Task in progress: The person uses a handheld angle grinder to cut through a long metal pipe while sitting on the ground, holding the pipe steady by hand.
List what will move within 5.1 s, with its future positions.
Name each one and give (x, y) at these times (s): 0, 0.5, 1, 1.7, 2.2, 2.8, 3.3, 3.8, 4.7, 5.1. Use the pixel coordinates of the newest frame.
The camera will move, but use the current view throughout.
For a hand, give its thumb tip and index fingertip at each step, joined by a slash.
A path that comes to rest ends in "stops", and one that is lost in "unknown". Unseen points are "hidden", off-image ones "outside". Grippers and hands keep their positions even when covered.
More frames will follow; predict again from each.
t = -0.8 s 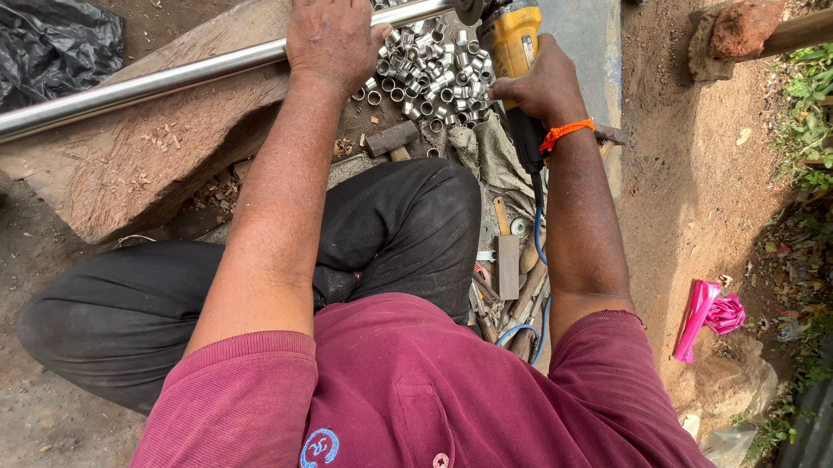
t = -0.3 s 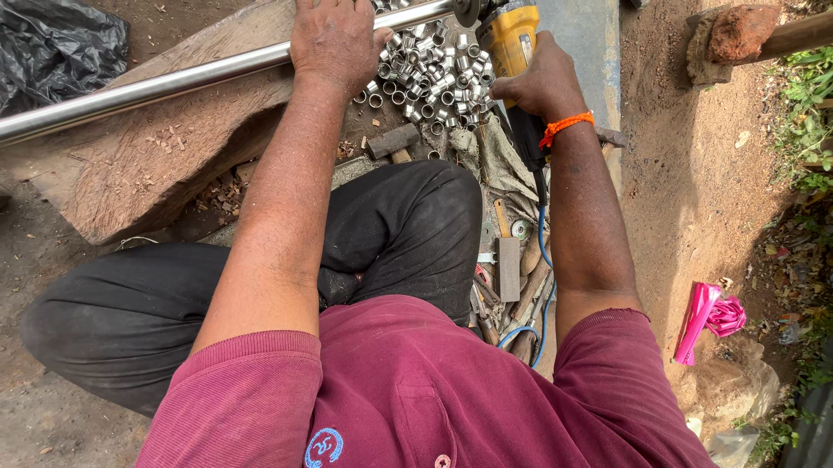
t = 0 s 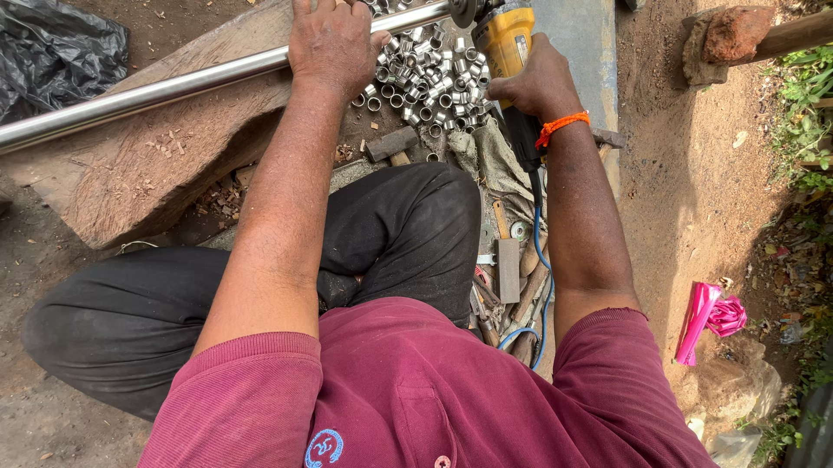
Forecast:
yellow and black angle grinder: (512, 68) (511, 66) (510, 66) (530, 71) (515, 62) (514, 59) (513, 59) (513, 61) (507, 63) (513, 68)
left hand: (385, 33)/(353, 17) (383, 33)/(353, 22) (385, 32)/(354, 22) (367, 30)/(361, 7) (390, 27)/(354, 24) stops
right hand: (488, 94)/(528, 54) (489, 95)/(527, 53) (489, 95)/(527, 54) (507, 99)/(542, 62) (493, 91)/(529, 50) (491, 90)/(532, 46) (494, 90)/(533, 45) (494, 90)/(532, 45) (491, 92)/(528, 50) (490, 96)/(529, 59)

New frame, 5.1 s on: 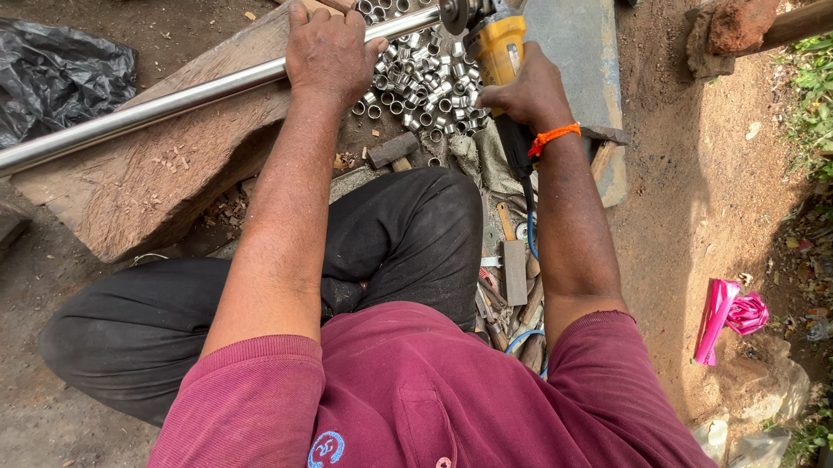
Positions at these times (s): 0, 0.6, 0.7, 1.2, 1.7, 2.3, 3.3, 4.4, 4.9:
yellow and black angle grinder: (502, 74) (505, 80) (502, 80) (502, 73) (501, 69) (501, 67) (502, 69) (501, 147) (501, 159)
long shiny steel pipe: (220, 87) (220, 93) (220, 93) (223, 90) (225, 86) (224, 86) (222, 85) (201, 65) (198, 70)
left hand: (379, 39)/(347, 33) (387, 40)/(349, 40) (389, 44)/(341, 38) (390, 40)/(345, 20) (392, 39)/(351, 26) (394, 36)/(351, 27) (391, 40)/(351, 34) (384, 22)/(359, 17) (388, 16)/(357, 25)
right hand: (481, 102)/(518, 64) (484, 107)/(517, 69) (482, 106)/(515, 68) (479, 102)/(515, 61) (479, 96)/(516, 54) (485, 94)/(520, 53) (480, 100)/(519, 57) (491, 163)/(487, 146) (491, 176)/(486, 158)

